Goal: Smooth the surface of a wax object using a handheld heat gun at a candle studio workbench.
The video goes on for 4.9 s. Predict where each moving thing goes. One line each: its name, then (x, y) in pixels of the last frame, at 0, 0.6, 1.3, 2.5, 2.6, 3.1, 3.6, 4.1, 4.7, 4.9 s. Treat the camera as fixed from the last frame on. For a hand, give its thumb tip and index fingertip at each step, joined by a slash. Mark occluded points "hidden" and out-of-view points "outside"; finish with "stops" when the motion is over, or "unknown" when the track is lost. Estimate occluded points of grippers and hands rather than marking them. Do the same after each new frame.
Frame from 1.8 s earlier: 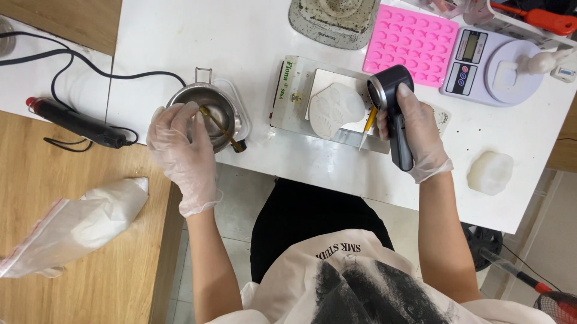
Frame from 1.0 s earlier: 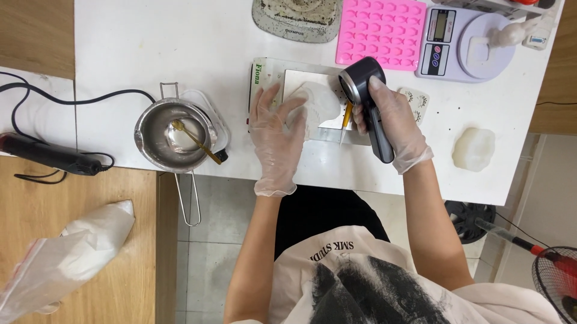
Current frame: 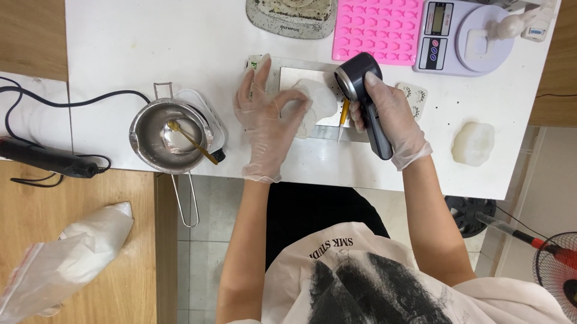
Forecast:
left hand: (311, 104)/(305, 103) (310, 101)/(303, 101) (162, 127)/(148, 125) (317, 117)/(303, 97) (316, 117)/(302, 98) (316, 117)/(302, 97) (309, 105)/(302, 96) (309, 107)/(302, 100) stops

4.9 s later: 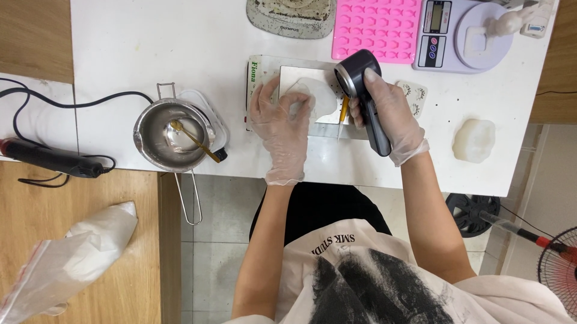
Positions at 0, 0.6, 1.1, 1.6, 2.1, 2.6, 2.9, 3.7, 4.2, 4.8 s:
left hand: (312, 101)/(304, 101) (309, 107)/(304, 103) (321, 119)/(306, 92) (323, 122)/(307, 92) (324, 122)/(308, 92) (324, 118)/(276, 88) (323, 119)/(278, 84) (313, 109)/(293, 52) unknown
right hand: (367, 70)/(354, 95) (369, 68)/(355, 94) (362, 73)/(352, 98) (365, 70)/(354, 96) (362, 69)/(354, 95) (366, 66)/(359, 96) (368, 62)/(358, 93) (370, 62)/(360, 89) (374, 59)/(359, 80) (375, 59)/(361, 84)

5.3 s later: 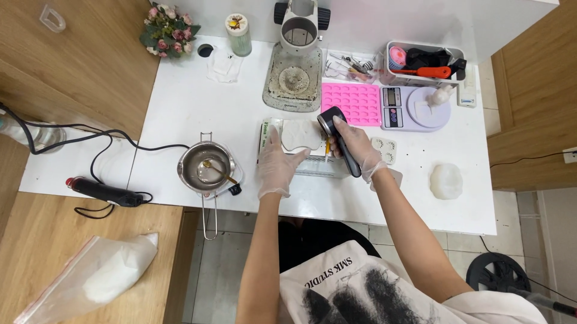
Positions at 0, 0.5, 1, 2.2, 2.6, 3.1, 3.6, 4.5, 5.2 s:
right hand: (336, 118)/(332, 139) (341, 116)/(333, 140) (347, 118)/(335, 137) (349, 119)/(335, 139) (344, 119)/(333, 139) (341, 116)/(332, 139) (338, 115)/(330, 140) (335, 118)/(330, 141) (329, 120)/(327, 136)

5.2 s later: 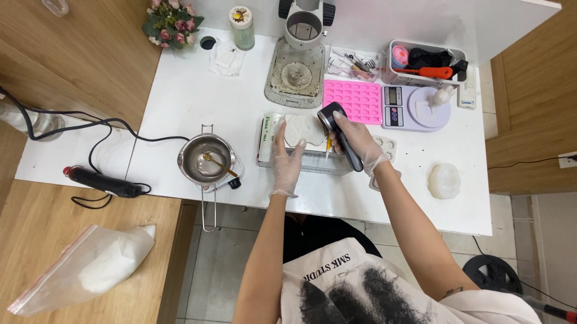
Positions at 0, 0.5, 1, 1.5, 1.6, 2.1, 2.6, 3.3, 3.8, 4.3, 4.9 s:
left hand: (307, 141)/(283, 121) (305, 141)/(283, 121) (306, 140)/(284, 119) (311, 142)/(287, 118) (317, 147)/(299, 120) (320, 157)/(306, 127) (322, 156)/(313, 125) (320, 158)/(314, 124) (321, 157)/(310, 123) stops

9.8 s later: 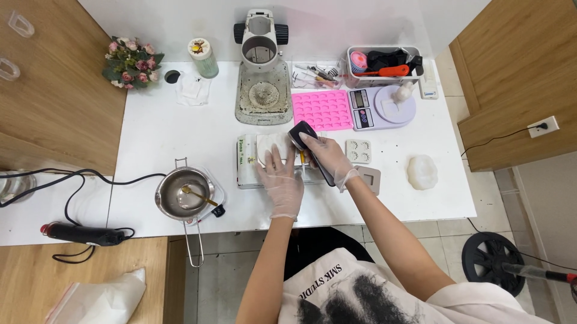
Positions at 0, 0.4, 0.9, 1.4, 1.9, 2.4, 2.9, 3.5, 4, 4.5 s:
left hand: (298, 175)/(290, 143) (299, 175)/(287, 146) (297, 175)/(289, 144) (300, 175)/(282, 142) (300, 175)/(284, 143) (310, 165)/(289, 145) (318, 166)/(310, 156) (322, 172)/(306, 151) (299, 177)/(281, 145) (303, 177)/(284, 147)

